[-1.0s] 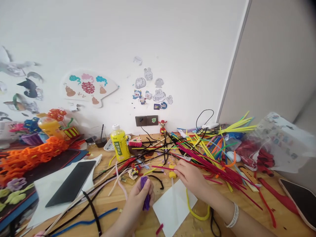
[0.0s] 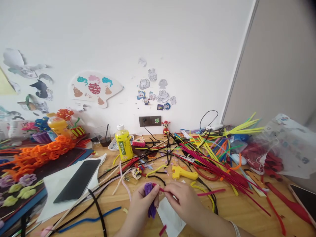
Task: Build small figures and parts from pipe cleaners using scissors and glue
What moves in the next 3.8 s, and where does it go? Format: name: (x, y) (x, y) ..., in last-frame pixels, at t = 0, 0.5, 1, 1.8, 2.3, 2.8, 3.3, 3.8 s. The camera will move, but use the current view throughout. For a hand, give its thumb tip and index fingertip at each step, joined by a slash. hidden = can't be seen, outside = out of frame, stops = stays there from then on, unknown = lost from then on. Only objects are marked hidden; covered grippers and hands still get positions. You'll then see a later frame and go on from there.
purple folded pipe cleaner bundle: (150, 199) (148, 199) (148, 196) (156, 200) (155, 199) (163, 207) (160, 206) (158, 205)
long magenta pipe cleaner: (190, 194) (189, 195) (193, 199) (194, 201) (192, 204) (175, 204) (171, 202) (170, 201)
left hand: (159, 184)/(158, 193) (158, 183)/(156, 193) (162, 191)/(159, 198) (166, 197)/(167, 199) (165, 193)/(165, 196) (164, 200)/(168, 201) (168, 209)/(172, 209) (166, 200)/(168, 206)
right hand: (167, 192)/(164, 196) (166, 194)/(164, 198) (167, 193)/(162, 194) (172, 195)/(170, 195) (170, 189)/(170, 194) (171, 196)/(174, 200) (175, 212)/(181, 210) (169, 210)/(170, 202)

